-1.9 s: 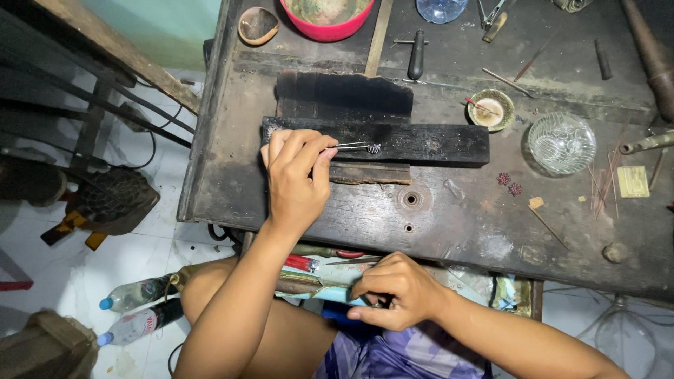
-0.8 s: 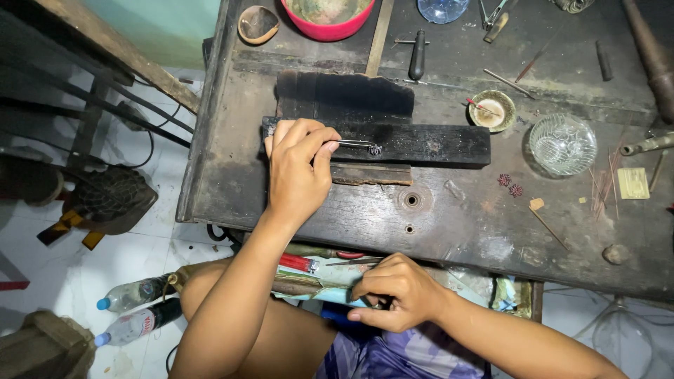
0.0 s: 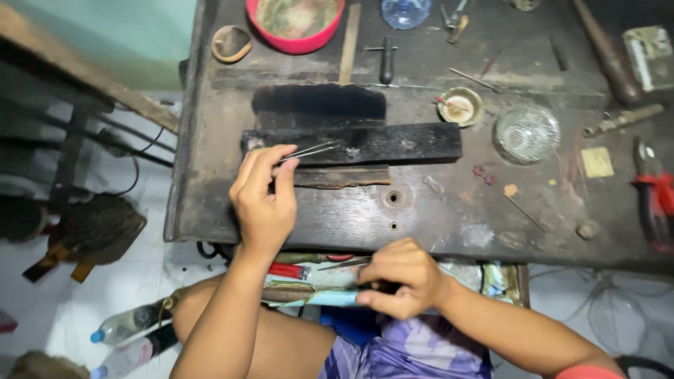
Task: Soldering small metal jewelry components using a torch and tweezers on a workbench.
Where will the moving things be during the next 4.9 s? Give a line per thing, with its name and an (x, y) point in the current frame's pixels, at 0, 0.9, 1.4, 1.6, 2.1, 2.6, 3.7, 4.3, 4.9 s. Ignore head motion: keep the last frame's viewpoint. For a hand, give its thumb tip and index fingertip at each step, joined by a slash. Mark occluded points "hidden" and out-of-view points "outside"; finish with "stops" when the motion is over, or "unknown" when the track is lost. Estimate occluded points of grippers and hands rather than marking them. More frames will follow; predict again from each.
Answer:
metal tweezers: (302, 153) (279, 192) (296, 219) (319, 224) (347, 233) (351, 235) (352, 234) (350, 232) (284, 203)
clear ribbed glass bowl: (528, 134) (528, 134) (450, 189) (399, 210) (392, 214) (392, 215) (392, 217) (393, 216) (497, 160)
left hand: (287, 160)/(294, 151) (277, 195)/(276, 194) (305, 216)/(305, 216) (327, 223)/(327, 221) (352, 233)/(351, 230) (355, 233)/(355, 230) (357, 233)/(357, 230) (352, 233)/(352, 230) (291, 201)/(289, 202)
right hand: (358, 296)/(361, 284) (508, 161)/(557, 104) (438, 224)/(480, 148) (390, 241)/(417, 172) (385, 244)/(414, 183) (384, 244)/(409, 189) (384, 244)/(408, 190) (384, 246)/(409, 190) (474, 186)/(546, 125)

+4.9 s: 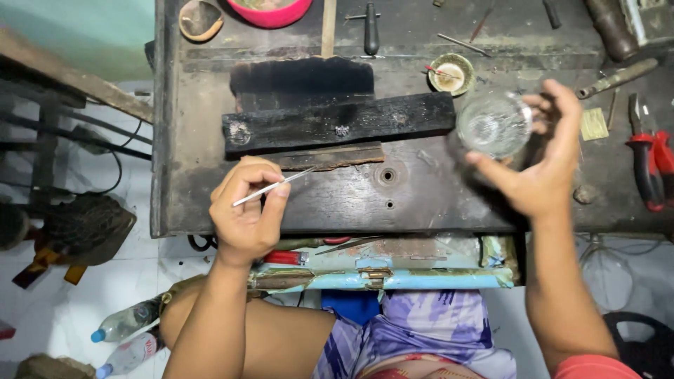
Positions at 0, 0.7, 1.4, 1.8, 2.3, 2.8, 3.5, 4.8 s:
metal tweezers: (274, 185) (293, 148) (301, 146) stops
clear ribbed glass bowl: (494, 124) (519, 103) stops
left hand: (281, 183)/(279, 183) (293, 143)/(291, 146) (302, 135)/(301, 138) stops
right hand: (471, 154)/(546, 83) (499, 135)/(575, 63) (309, 233)/(318, 160) (309, 244)/(313, 161) (310, 243)/(314, 160) stops

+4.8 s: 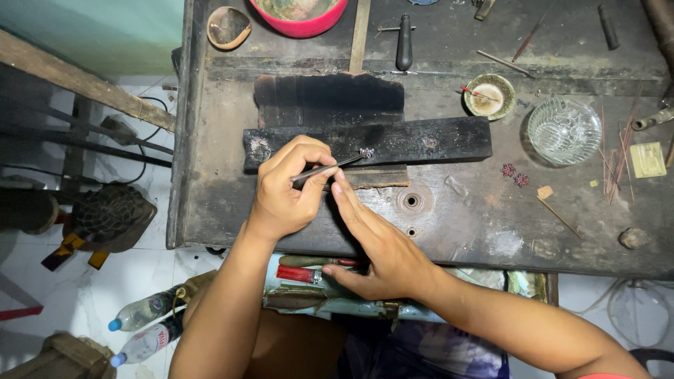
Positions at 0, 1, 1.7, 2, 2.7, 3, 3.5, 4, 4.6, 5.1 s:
metal tweezers: (327, 168) (352, 216) stops
bent-neck gas soldering torch: hidden hidden hidden hidden (138, 308) (219, 318) (420, 273) (435, 277) (403, 284) (405, 285)
red lighter: (298, 274) (298, 274) (298, 274) (298, 274) (298, 274) (298, 274) hidden hidden (354, 248) (375, 229)
left hand: (322, 164)/(329, 165) (354, 218)/(357, 216) (80, 243)/(119, 235) (158, 174)/(169, 166) (220, 346)/(224, 343) (297, 350)/(306, 334) (328, 312)/(320, 290) (327, 312)/(307, 309) (346, 242)/(375, 291) (372, 221)/(391, 268)
right hand: (329, 268)/(336, 188) (328, 285)/(338, 282) (326, 304)/(351, 302) (322, 367)/(368, 357) outside/(262, 351) (323, 358)/(320, 358) (404, 352)/(392, 330) (410, 360)/(433, 300) (385, 371)/(412, 322) (384, 373)/(413, 323)

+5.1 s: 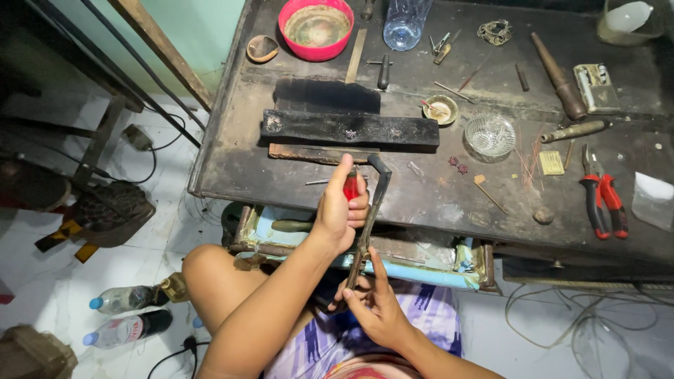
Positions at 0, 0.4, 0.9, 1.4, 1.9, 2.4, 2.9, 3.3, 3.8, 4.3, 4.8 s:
metal tweezers: (321, 182) (321, 182) (321, 182) (350, 175) (381, 167) (417, 158) (391, 151) (383, 155) stops
bent-neck gas soldering torch: (369, 223) (363, 221) (320, 202) (303, 202) (317, 196) stops
left hand: (347, 156)/(357, 192) (347, 176)/(359, 199) (312, 240)/(313, 226) (299, 235)/(295, 219) (309, 231)/(309, 219) (311, 229)/(306, 219) (310, 229)/(306, 218) (311, 228)/(307, 219) (309, 226)/(305, 215) (310, 228)/(306, 219) (305, 230)/(303, 221)
right hand: (347, 296)/(372, 250) (341, 288)/(367, 241) (316, 276)/(324, 219) (322, 187)/(315, 182) (381, 209)/(372, 202) (419, 173)/(436, 150) (395, 158)/(400, 167) (389, 162)/(392, 169) stops

